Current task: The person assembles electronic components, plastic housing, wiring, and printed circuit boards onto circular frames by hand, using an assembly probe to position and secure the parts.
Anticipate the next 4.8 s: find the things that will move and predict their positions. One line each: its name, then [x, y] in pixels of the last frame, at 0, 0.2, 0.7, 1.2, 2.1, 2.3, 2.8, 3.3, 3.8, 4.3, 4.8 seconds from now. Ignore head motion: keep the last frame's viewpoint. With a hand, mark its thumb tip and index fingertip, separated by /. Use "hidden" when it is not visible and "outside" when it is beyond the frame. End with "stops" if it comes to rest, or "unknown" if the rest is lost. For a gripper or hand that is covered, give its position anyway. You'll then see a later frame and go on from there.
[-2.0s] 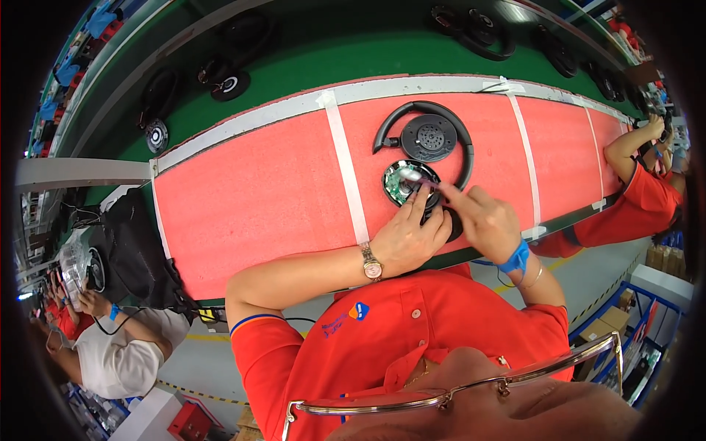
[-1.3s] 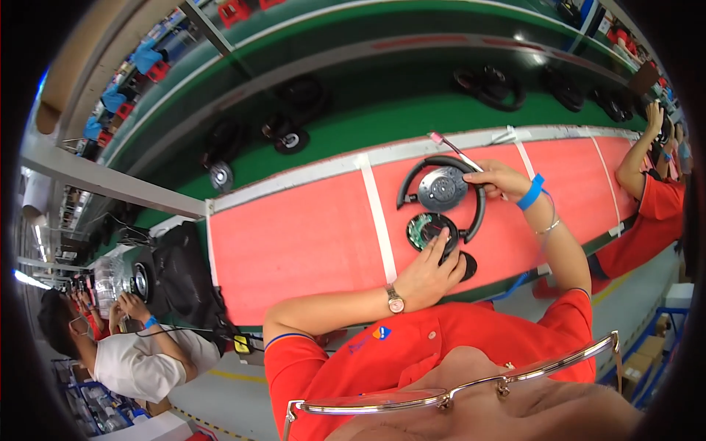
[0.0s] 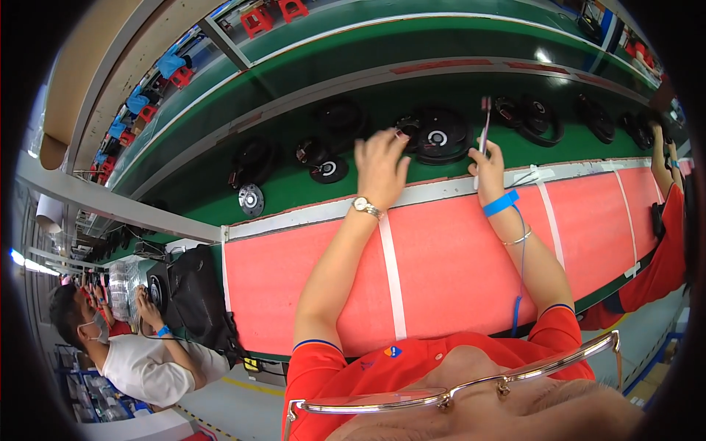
pink and white toothbrush: [483, 139] [520, 143] hidden hidden [444, 180] [461, 217] [475, 266] [468, 281] [465, 282] [510, 248] [533, 203]
black headphones with open earcup: [331, 138] [331, 138] [339, 135] [343, 133] [457, 253] [454, 251] [461, 258] [459, 261] [460, 260] [460, 260] [461, 267]
left hand: [403, 162]/[399, 140] [352, 160]/[316, 139] [343, 169]/[323, 147] [330, 147]/[323, 142] [437, 290]/[441, 273] [435, 300]/[443, 276] [424, 301]/[432, 271] [430, 308]/[439, 292] [433, 307]/[445, 291] [432, 308]/[444, 291] [405, 304]/[426, 281]
right hand: [471, 143]/[473, 144] [492, 146]/[493, 156] [553, 373]/[542, 368] [539, 391]/[527, 388] [471, 194]/[449, 183] [481, 237]/[470, 218] [493, 285]/[486, 265] [491, 304]/[475, 284] [491, 304]/[475, 283] [515, 272]/[510, 251] [525, 235]/[521, 219]

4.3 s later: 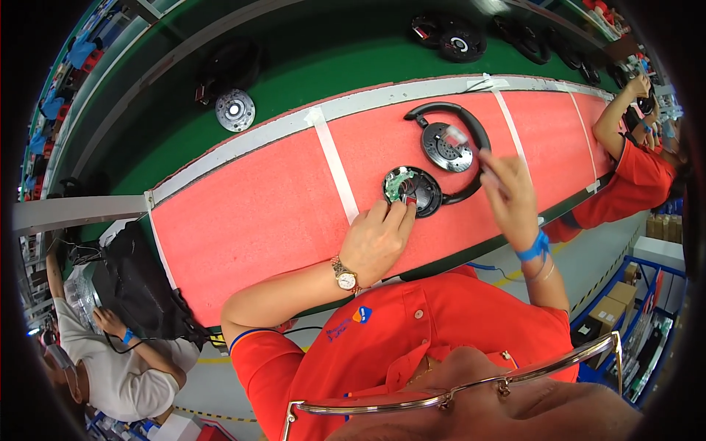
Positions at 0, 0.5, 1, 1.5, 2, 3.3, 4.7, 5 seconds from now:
pink and white toothbrush: [478, 154] [493, 111] [419, 91] [437, 51] [441, 44] [426, 134] [413, 209] [424, 207]
black headphones with open earcup: [439, 161] [446, 167] [334, 108] [363, 40] [441, 30] stops
black headphones with open earcup: [228, 82] [228, 82] [228, 82] [228, 82] [247, 55] [386, 170] [393, 168] [395, 166]
left hand: [401, 228]/[410, 206] [370, 228]/[389, 197] [301, 110]/[283, 93] [333, 63]/[319, 52] [300, 79]/[261, 64] [373, 222]/[361, 195] [385, 227]/[369, 210] [384, 229]/[369, 219]
right hand: [486, 180]/[479, 157] [488, 143]/[481, 128] [427, 99]/[429, 94] [412, 48]/[419, 56] [422, 54]/[420, 46] [441, 153]/[434, 130] [446, 218]/[422, 204] [457, 219]/[433, 205]

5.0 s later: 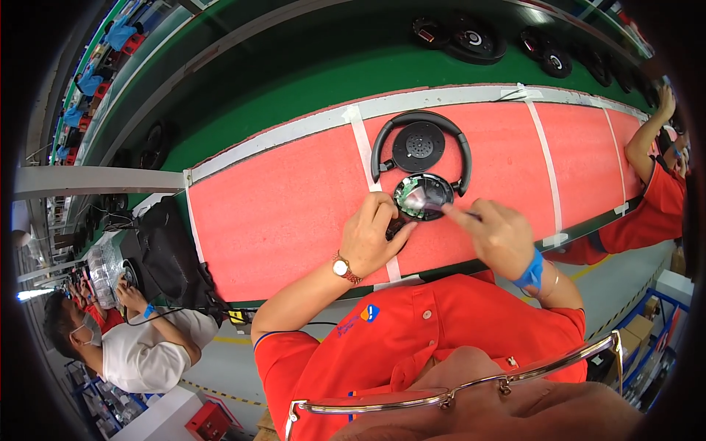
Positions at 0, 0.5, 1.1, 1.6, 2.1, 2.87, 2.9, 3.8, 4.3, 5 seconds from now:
pink and white toothbrush: [447, 208] [441, 205] [448, 193] [449, 104] [440, 47] [415, 64] [414, 66] [423, 56] stops
black headphones with open earcup: [420, 165] [421, 165] [419, 165] [416, 162] [364, 69] [366, 63] [364, 65] [415, 56] stops
left hand: [408, 227]/[394, 216] [407, 225]/[401, 210] [406, 223]/[399, 211] [410, 223]/[400, 213] [336, 134]/[313, 113] [350, 70]/[333, 59] [352, 71]/[333, 59] outside outside [289, 418]/[278, 429]
right hand: [479, 223]/[456, 207] [475, 218]/[451, 202] [483, 205]/[465, 185] [450, 139]/[448, 130] [412, 84]/[414, 66] [396, 60]/[393, 64] [396, 61]/[393, 63] [408, 57]/[402, 53] stops

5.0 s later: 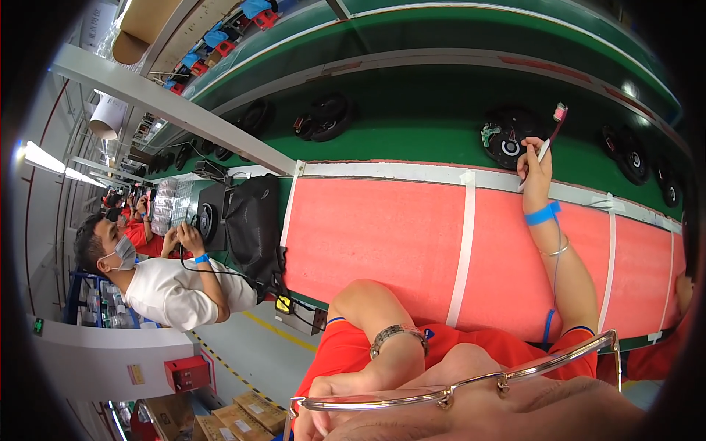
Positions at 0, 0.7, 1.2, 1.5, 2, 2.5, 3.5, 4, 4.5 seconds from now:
pink and white toothbrush: [544, 147] [546, 142] [533, 143] [535, 139] [528, 139] [532, 138] [575, 127] [566, 123] [576, 122]
black headphones with open earcup: [322, 117] [322, 117] [322, 117] [322, 117] [322, 117] [355, 112] [526, 121] [518, 144] [524, 147]
left hand: [316, 406]/[301, 411] [346, 422]/[343, 421] [300, 380]/[290, 375] [320, 384]/[304, 376] [458, 180]/[448, 166] [372, 134]/[364, 123] [427, 111]/[450, 120] [459, 115]/[483, 124] [473, 151]/[492, 128]
right hand: [530, 145]/[526, 139] [528, 146]/[525, 140] [518, 147]/[515, 143] [521, 145]/[519, 142] [514, 144]/[511, 141] [517, 147]/[513, 143] [563, 132]/[552, 134] [555, 144]/[551, 145] [561, 140]/[553, 136]

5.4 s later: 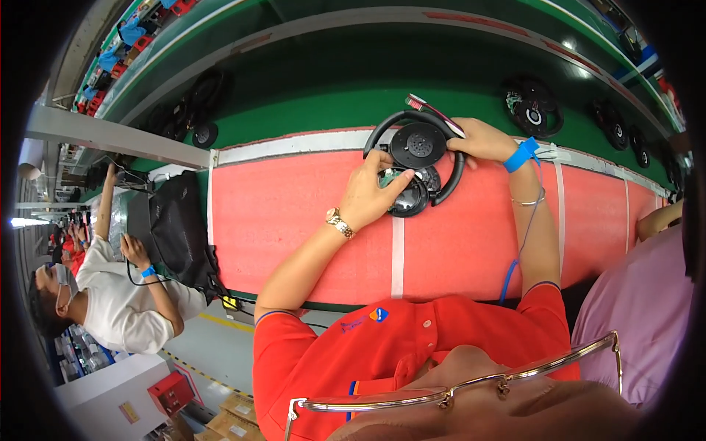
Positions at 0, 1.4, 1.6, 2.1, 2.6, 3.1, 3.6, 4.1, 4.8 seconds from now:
pink and white toothbrush: [439, 117] [425, 192] [419, 197] [457, 182] [483, 121] [478, 89] [482, 97] [478, 97] [459, 102]
black headphones with open earcup: [415, 161] [416, 167] [418, 167] [422, 169] [424, 153] [402, 80] [420, 64] [416, 74] [394, 90]
left hand: [409, 175]/[390, 160] [413, 193]/[397, 164] [413, 192]/[396, 165] [414, 194]/[398, 165] [406, 174]/[384, 139] [385, 102]/[374, 79] [382, 96]/[378, 90] [375, 93]/[382, 90] [378, 102]/[386, 102]
right hand: [451, 145]/[448, 143] [445, 216]/[423, 190] [440, 220]/[417, 193] [469, 210]/[454, 183] [468, 138]/[464, 121] [447, 93]/[452, 81] [473, 82]/[474, 98] [465, 87]/[457, 93] [446, 93]/[442, 106]

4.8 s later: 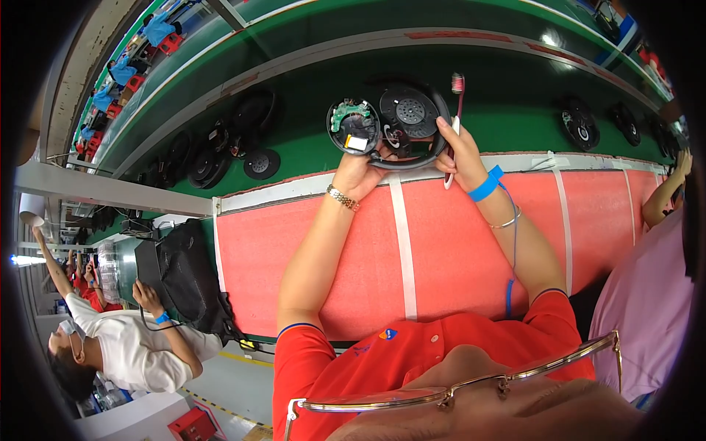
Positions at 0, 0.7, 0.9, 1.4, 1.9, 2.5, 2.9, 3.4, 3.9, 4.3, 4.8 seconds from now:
pink and white toothbrush: [456, 126] [463, 124] [460, 123] [461, 123] [465, 123] [469, 123] [468, 121] [501, 108] [525, 99] [518, 89] [467, 95]
black headphones with open earcup: [390, 123] [398, 114] [395, 117] [396, 117] [399, 115] [405, 112] [405, 113] [460, 89] [474, 91] [490, 98] [490, 98]
black headphones with open earcup: [254, 129] [254, 129] [254, 129] [254, 129] [254, 129] [254, 129] [254, 129] [254, 129] [254, 129] [314, 113] [326, 108]
left hand: [376, 135]/[383, 133] [411, 141]/[402, 137] [414, 146]/[403, 138] [417, 147]/[404, 137] [421, 157]/[410, 143] [420, 158]/[410, 140] [423, 158]/[413, 135] [404, 141]/[387, 129] [321, 133]/[294, 128] [323, 137]/[311, 128] [336, 131]/[324, 127]
right hand: [442, 118]/[440, 132] [449, 115]/[444, 125] [447, 117]/[441, 126] [447, 118]/[442, 124] [449, 115]/[443, 120] [454, 114]/[447, 117] [433, 126]/[442, 116] [481, 100]/[490, 82] [499, 95]/[504, 103] [503, 93]/[521, 81] [466, 107]/[475, 85]

